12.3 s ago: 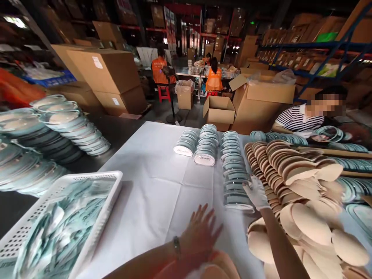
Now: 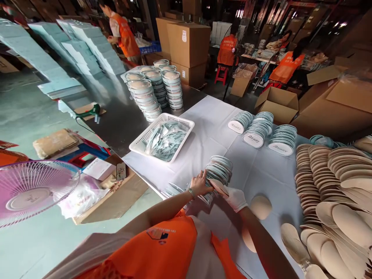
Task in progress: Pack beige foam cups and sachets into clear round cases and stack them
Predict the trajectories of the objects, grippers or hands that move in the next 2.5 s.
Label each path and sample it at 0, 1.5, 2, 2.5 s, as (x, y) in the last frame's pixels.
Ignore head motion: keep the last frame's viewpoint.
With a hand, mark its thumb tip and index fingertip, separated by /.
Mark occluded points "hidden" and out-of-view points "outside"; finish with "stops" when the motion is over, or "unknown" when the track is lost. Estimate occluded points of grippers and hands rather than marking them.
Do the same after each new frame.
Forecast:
left hand: (213, 190)/(207, 171) (185, 177)/(178, 159) (154, 130)/(153, 133) (215, 174)/(209, 164)

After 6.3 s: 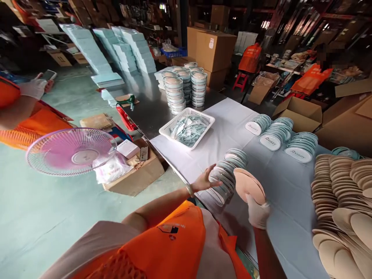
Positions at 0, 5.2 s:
left hand: (224, 182)/(217, 164) (234, 163)/(238, 163)
right hand: (244, 187)/(246, 187) (230, 192)/(229, 196)

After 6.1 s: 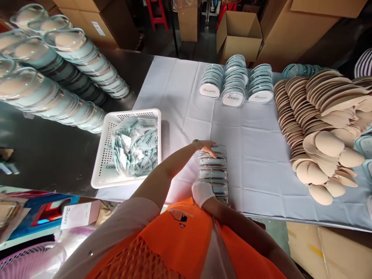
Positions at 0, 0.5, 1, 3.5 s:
row of clear round cases: (213, 174) (216, 176) (214, 178) (127, 51)
left hand: (217, 159)/(219, 145) (211, 186)/(211, 184) (217, 200)/(217, 183) (116, 92)/(129, 91)

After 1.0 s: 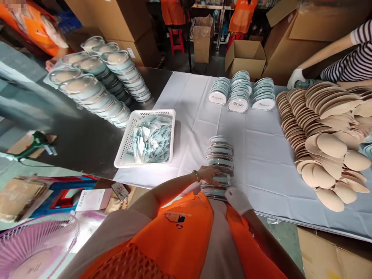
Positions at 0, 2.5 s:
row of clear round cases: (219, 167) (161, 61)
left hand: (221, 186)/(221, 174) (146, 91)/(154, 91)
right hand: (219, 188)/(219, 195) (169, 42)/(177, 32)

